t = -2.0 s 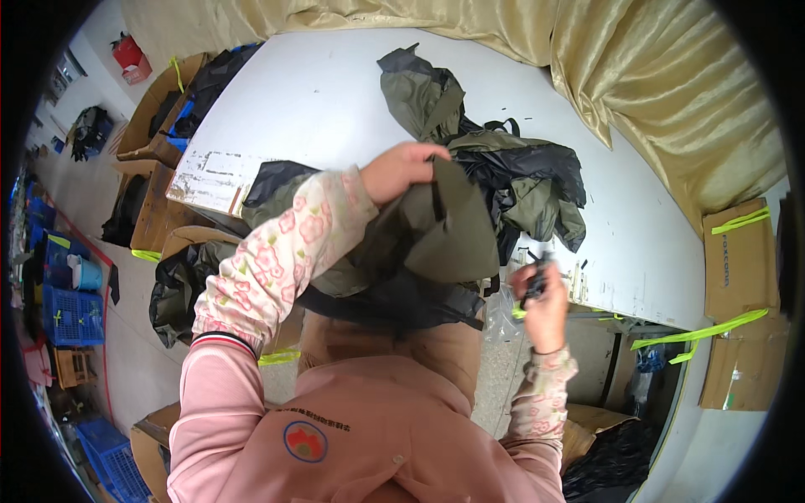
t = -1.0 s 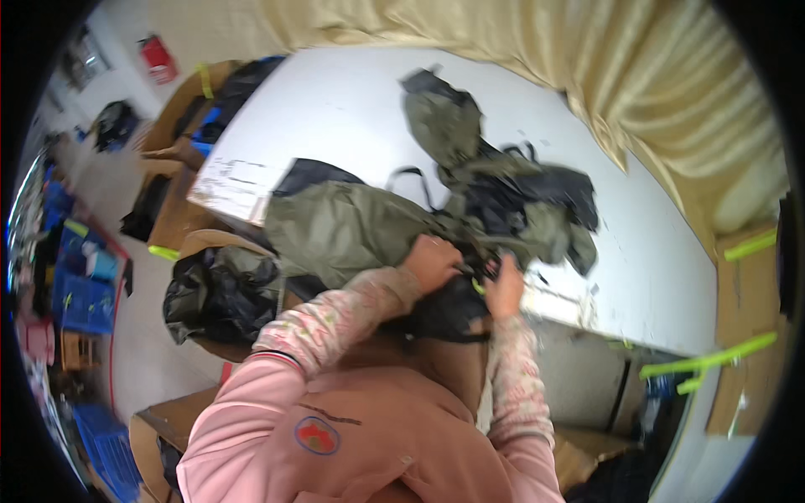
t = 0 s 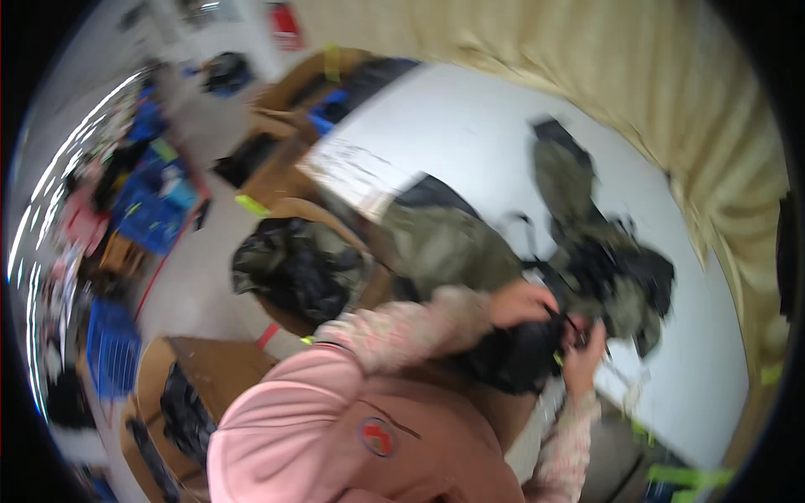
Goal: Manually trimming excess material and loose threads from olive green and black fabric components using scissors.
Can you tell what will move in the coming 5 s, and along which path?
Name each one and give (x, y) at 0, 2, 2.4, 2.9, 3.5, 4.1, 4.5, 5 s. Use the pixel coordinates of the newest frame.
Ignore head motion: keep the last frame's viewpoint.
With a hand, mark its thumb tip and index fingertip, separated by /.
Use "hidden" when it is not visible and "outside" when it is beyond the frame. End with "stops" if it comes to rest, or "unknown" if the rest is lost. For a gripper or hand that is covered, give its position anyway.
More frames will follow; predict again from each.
black scissors with neon yellow handle wrap: (576, 333) (594, 366) (614, 350) (648, 347) (646, 359) (558, 336) (548, 335) (567, 334)
olive green and black fabric piece: (468, 274) (488, 291) (489, 305) (487, 299) (496, 300) (470, 300) stops
left hand: (546, 318)/(553, 314) (541, 354)/(551, 346) (493, 333)/(500, 312) (461, 346)/(469, 331) (480, 319)/(481, 315) (488, 318)/(491, 317) (493, 326)/(496, 322) (492, 324)/(496, 320)
right hand: (567, 334)/(579, 321) (574, 388)/(604, 376) (587, 357)/(601, 354) (622, 354)/(633, 353) (628, 359)/(637, 359) (560, 360)/(583, 330) (550, 359)/(573, 331) (559, 351)/(585, 339)

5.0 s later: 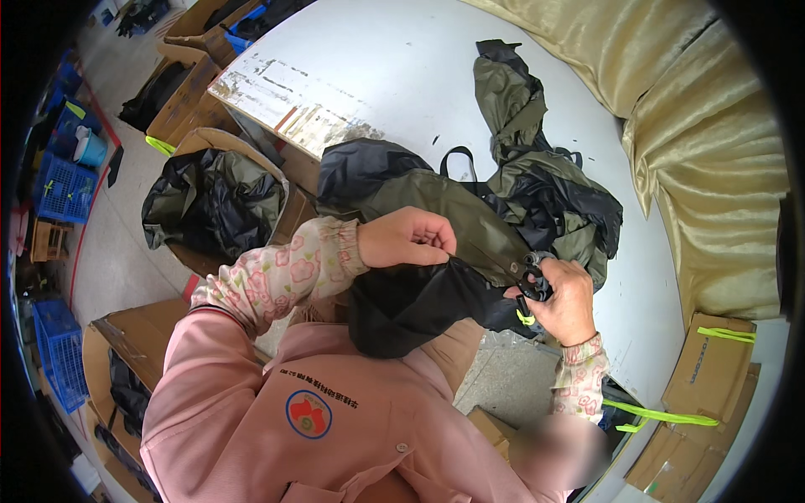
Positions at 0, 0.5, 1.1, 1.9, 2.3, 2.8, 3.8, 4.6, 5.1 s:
black scissors with neon yellow handle wrap: (526, 277) (605, 229) (605, 175) (611, 231) (534, 204) (543, 240) (503, 276) (566, 299) (534, 302)
olive green and black fabric piece: (421, 239) (218, 204) (213, 196) stops
olive green and black fabric piece: (560, 196) (560, 196) (560, 196) (450, 197) (215, 87) (437, 115) (427, 286) (454, 302) (454, 318)
crumpled olive green and black fabric piece: hidden hidden hidden (546, 283) (528, 219) (566, 223) stops
left hand: (443, 264)/(447, 259) (109, 134)/(112, 132) (471, 193)/(478, 146) (367, 15)/(390, 6) unknown
right hand: (516, 294)/(545, 284) (581, 237)/(595, 238) (594, 188)/(608, 182) (583, 246)/(593, 244) (528, 216)/(546, 210) (526, 227)/(534, 219) (505, 293)/(521, 279) (539, 300)/(549, 300) (508, 318)/(526, 302)

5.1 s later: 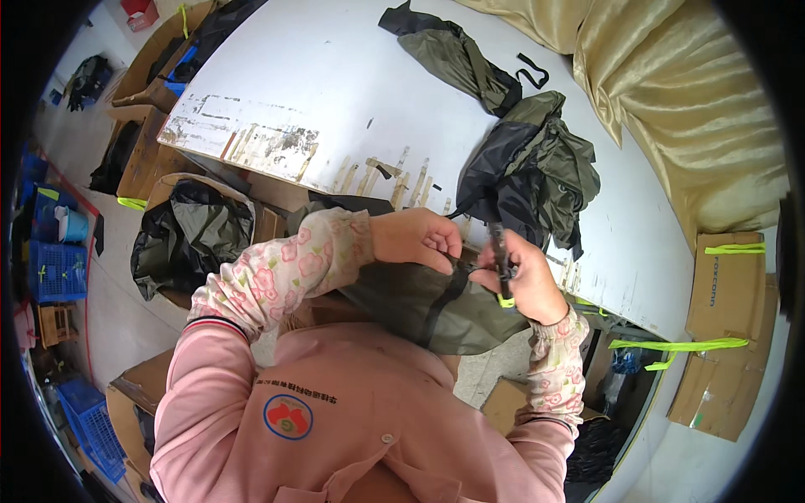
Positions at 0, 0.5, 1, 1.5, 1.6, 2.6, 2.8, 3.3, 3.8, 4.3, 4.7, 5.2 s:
black scissors with neon yellow handle wrap: (501, 257) (550, 257) (551, 257) (451, 237) (434, 231) (428, 242) (430, 242) (481, 253) (477, 330) (472, 332) (485, 332) (476, 326)
olive green and black fabric piece: (421, 292) (419, 279) (414, 275) (396, 260) (394, 262) (393, 275) (391, 270) (388, 268) (377, 222) (372, 228) stops
left hand: (446, 270)/(450, 261) (355, 238)/(356, 235) (340, 243)/(342, 235) (356, 235)/(361, 221) (360, 237)/(365, 223) (366, 248)/(371, 237) (365, 247)/(370, 236) (355, 224)/(360, 211) (396, 315)/(419, 305) (406, 324)/(418, 318) (414, 314)/(428, 306) (418, 318)/(431, 312)
right hand: (477, 280)/(491, 258) (519, 279)/(531, 262) (528, 279)/(540, 269) (449, 258)/(476, 229) (438, 261)/(463, 232) (432, 279)/(460, 249) (432, 279)/(463, 249) (461, 279)/(486, 265) (465, 340)/(473, 326) (461, 345)/(471, 332) (483, 351)/(505, 327) (486, 350)/(500, 330)

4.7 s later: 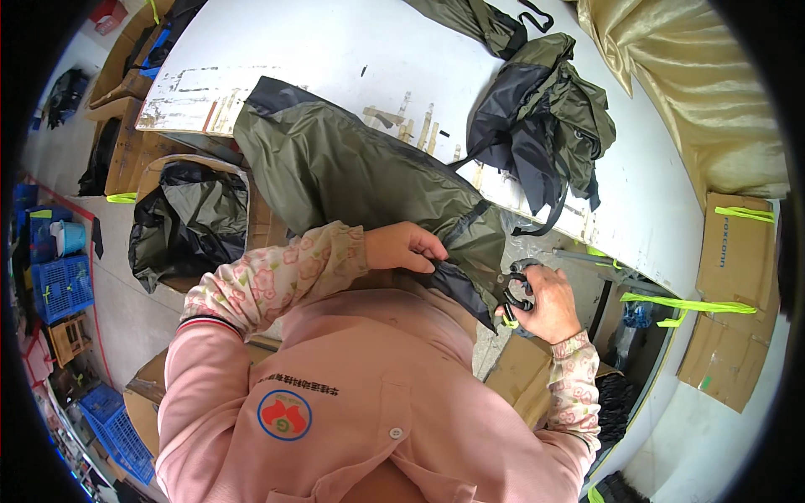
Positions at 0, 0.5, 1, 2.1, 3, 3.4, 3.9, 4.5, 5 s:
black scissors with neon yellow handle wrap: (506, 289) (497, 283) (497, 284) (502, 285) (591, 214) (582, 224) (535, 222) (553, 161) (515, 66)
olive green and black fabric piece: (371, 182) (371, 185) (370, 184) (368, 184) (396, 192) (403, 186) (401, 199) (244, 194) (179, 229)
left hand: (430, 274)/(444, 264) (434, 278)/(447, 270) (439, 279)/(441, 279) (434, 284)/(447, 280) (357, 260)/(357, 239) (354, 229)/(357, 220) (347, 215)/(356, 206) (54, 222)/(54, 203) (261, 247)/(259, 219)
right hand: (504, 310)/(526, 283) (509, 309)/(522, 286) (506, 309)/(523, 286) (504, 310)/(523, 289) (554, 229)/(567, 229) (554, 239)/(569, 242) (528, 242)/(544, 234) (528, 172)/(546, 171) (503, 67)/(507, 60)

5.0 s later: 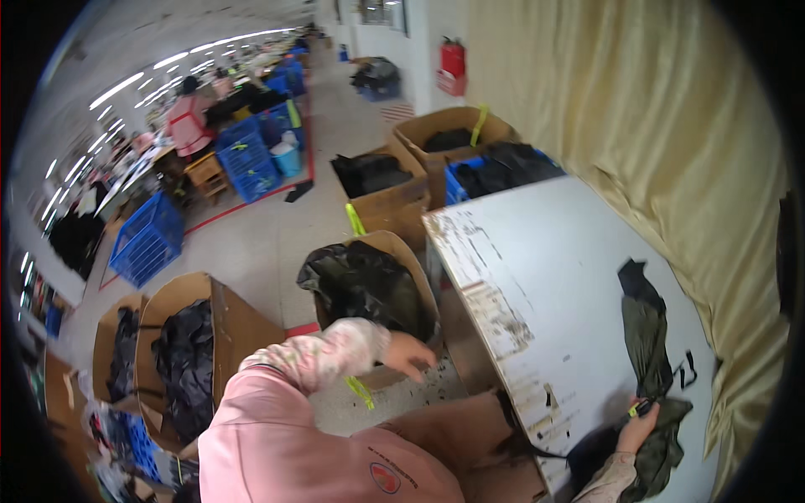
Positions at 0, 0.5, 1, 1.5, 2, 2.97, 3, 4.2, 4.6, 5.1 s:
black scissors with neon yellow handle wrap: (644, 406) (638, 375) (719, 315) outside outside (594, 440) (602, 448) (566, 447) (556, 439) (609, 466)
olive green and black fabric piece: (645, 333) (644, 316) (627, 315) (516, 427) (519, 438) (515, 437) (519, 440) (502, 452) (496, 451) (514, 434)
left hand: (417, 384)/(431, 368) (455, 439)/(453, 434) (462, 425)/(460, 427) (459, 334)/(459, 342) (500, 402)/(506, 390) (470, 396)/(476, 383) (473, 397)/(479, 385) (515, 411)/(524, 407) (521, 416)/(526, 413) (544, 366)/(549, 361)
right hand: (637, 404)/(643, 399) (643, 378)/(658, 369) (688, 321)/(702, 317) outside outside (579, 441)/(589, 432) (587, 451)/(597, 441) (556, 467)/(586, 458) (545, 461)/(575, 457) (590, 471)/(609, 468)

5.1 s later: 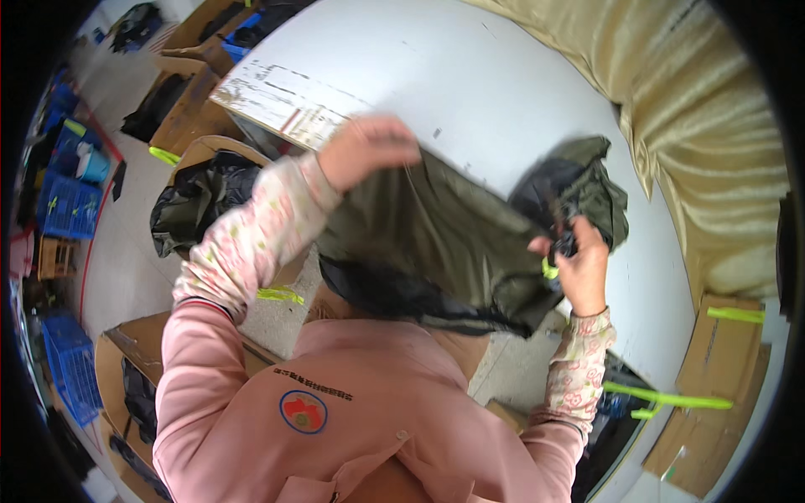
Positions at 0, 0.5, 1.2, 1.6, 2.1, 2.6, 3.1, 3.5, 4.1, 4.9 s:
black scissors with neon yellow handle wrap: (561, 234) (512, 303) (561, 330) (561, 336) (529, 316) (511, 308) (537, 314) (524, 325) (523, 326) (529, 312)
olive green and black fabric piece: (428, 245) (411, 189) (432, 199) (438, 201) (440, 213) (428, 210) (425, 215) stops
left hand: (411, 154)/(414, 146) (440, 269)/(454, 259) (461, 277)/(469, 271) (465, 262)/(468, 258) (463, 270)/(466, 262) (474, 276)/(476, 260) (479, 303)/(487, 293) (481, 304)/(490, 294) (478, 310)/(487, 299) (487, 314)/(494, 302)
right hand: (543, 246)/(563, 237) (509, 312)/(516, 307) (532, 324)/(547, 325) (534, 330)/(547, 333) (507, 318)/(525, 309) (490, 310)/(504, 302) (515, 327)/(543, 322) (520, 352)/(548, 336) (521, 351)/(548, 337) (498, 324)/(519, 316)

